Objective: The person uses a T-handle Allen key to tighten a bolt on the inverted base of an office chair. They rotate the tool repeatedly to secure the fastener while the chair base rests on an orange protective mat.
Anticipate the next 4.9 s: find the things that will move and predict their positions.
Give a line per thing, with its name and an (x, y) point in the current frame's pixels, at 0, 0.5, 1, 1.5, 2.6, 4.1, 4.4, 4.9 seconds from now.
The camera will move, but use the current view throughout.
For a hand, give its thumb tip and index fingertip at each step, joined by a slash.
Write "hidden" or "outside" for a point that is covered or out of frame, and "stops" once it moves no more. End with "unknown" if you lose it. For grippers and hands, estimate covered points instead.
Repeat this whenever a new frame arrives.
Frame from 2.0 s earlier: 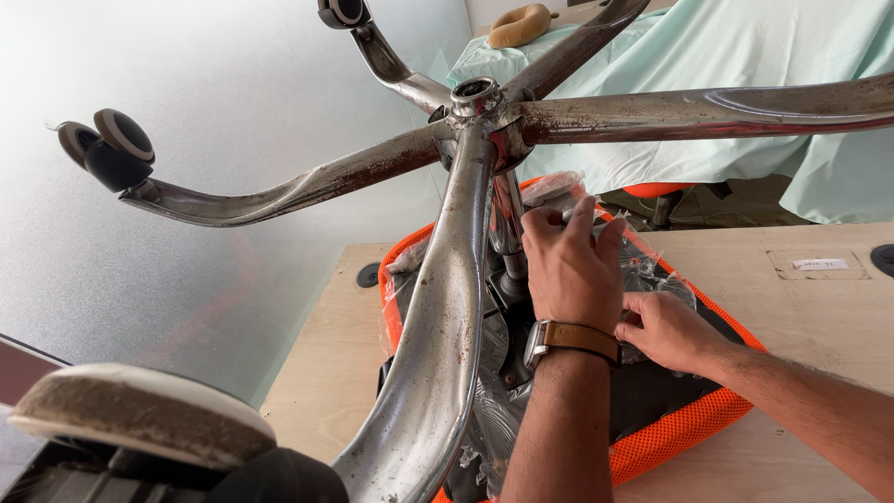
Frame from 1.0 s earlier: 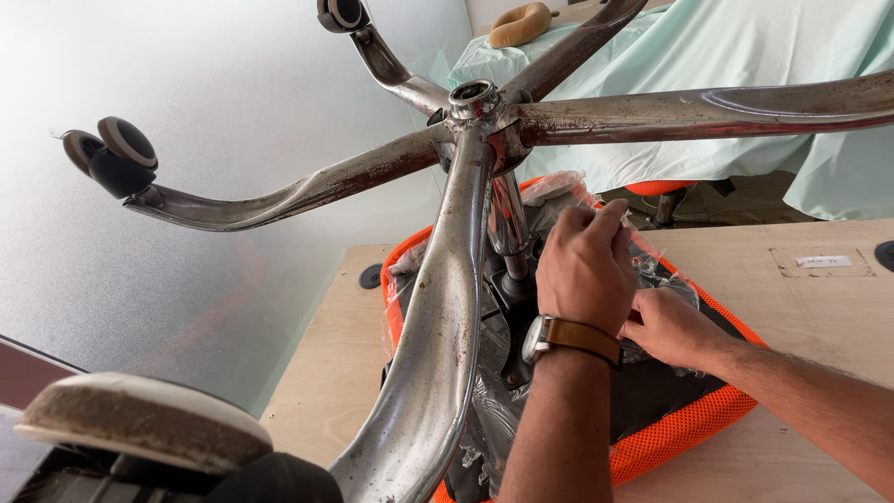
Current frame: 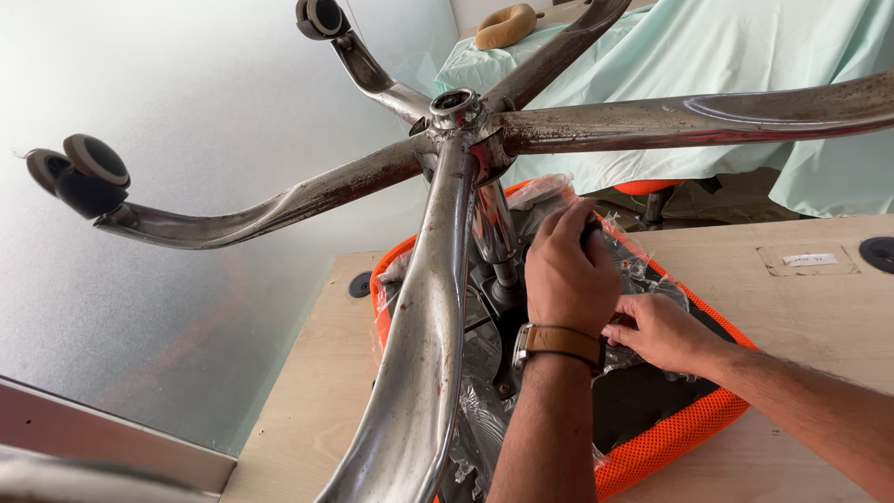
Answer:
black-handled Allen key tool: (590, 232) (581, 236) (602, 234) hidden (589, 251) hidden (595, 244) (602, 244)
left hand: (596, 225)/(591, 195) (578, 242)/(571, 198) (602, 246)/(589, 201) (607, 228)/(572, 203) (609, 241)/(578, 217) (600, 236)/(554, 179) (610, 260)/(577, 236) (617, 249)/(579, 208)
right hand: (602, 327)/(603, 325) (601, 331)/(599, 324) (603, 332)/(617, 329) (604, 325)/(624, 331) (600, 317)/(619, 320) (606, 323)/(622, 329) (608, 314)/(625, 313) (606, 317)/(622, 318)

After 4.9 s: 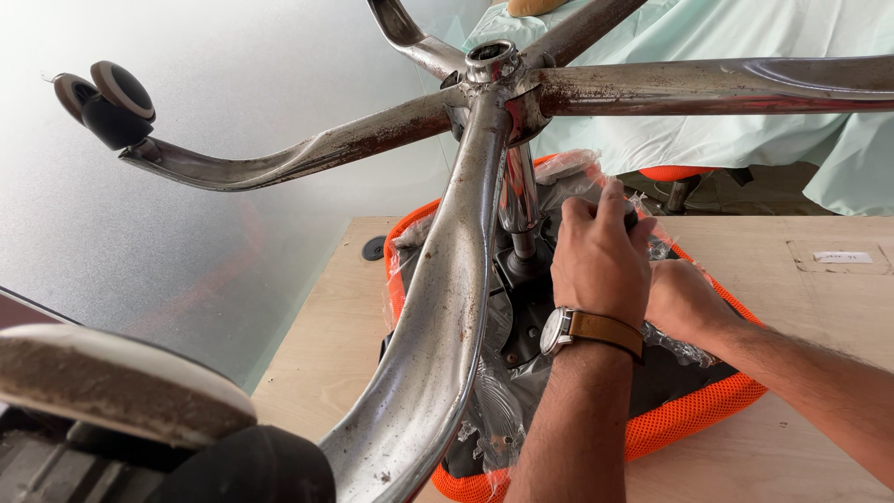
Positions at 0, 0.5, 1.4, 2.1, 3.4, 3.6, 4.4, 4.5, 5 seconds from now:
black-handled Allen key tool: (630, 221) (623, 217) (622, 210) (626, 223) (617, 213) (633, 223) (624, 222) (612, 224) (649, 237)
left hand: (648, 223)/(613, 178) (624, 225)/(613, 192) (621, 216)/(618, 189) (639, 223)/(617, 177) (625, 219)/(609, 190) (657, 236)/(615, 203) (650, 191)/(631, 174) (650, 203)/(639, 189) (700, 231)/(705, 206)
right hand: (623, 299)/(640, 301) (620, 298)/(628, 297) (627, 314)/(633, 306) (614, 318)/(631, 296) (624, 279)/(608, 262) (619, 293)/(632, 286) (621, 320)/(628, 305) (622, 317)/(623, 305) (626, 312)/(629, 308)

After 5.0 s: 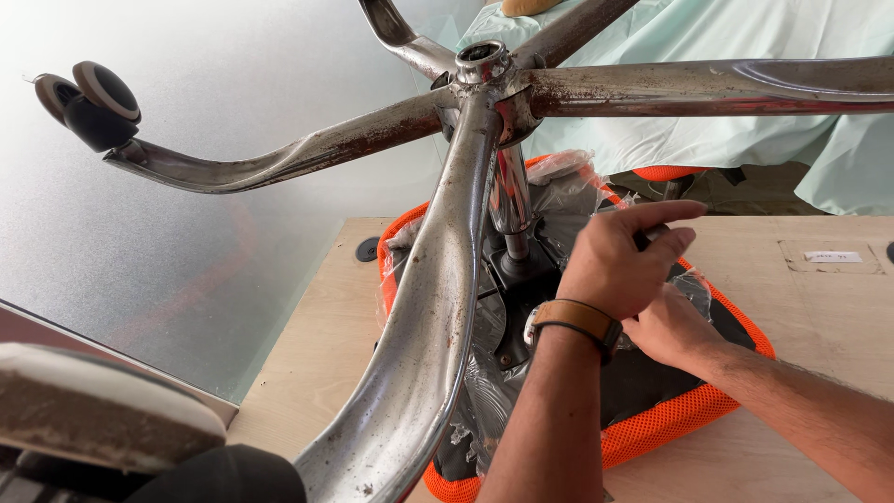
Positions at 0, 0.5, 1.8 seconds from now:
black-handled Allen key tool: (643, 240) (634, 215) (616, 229)
left hand: (692, 234)/(697, 209) (648, 225)/(631, 197) (636, 230)/(598, 238)

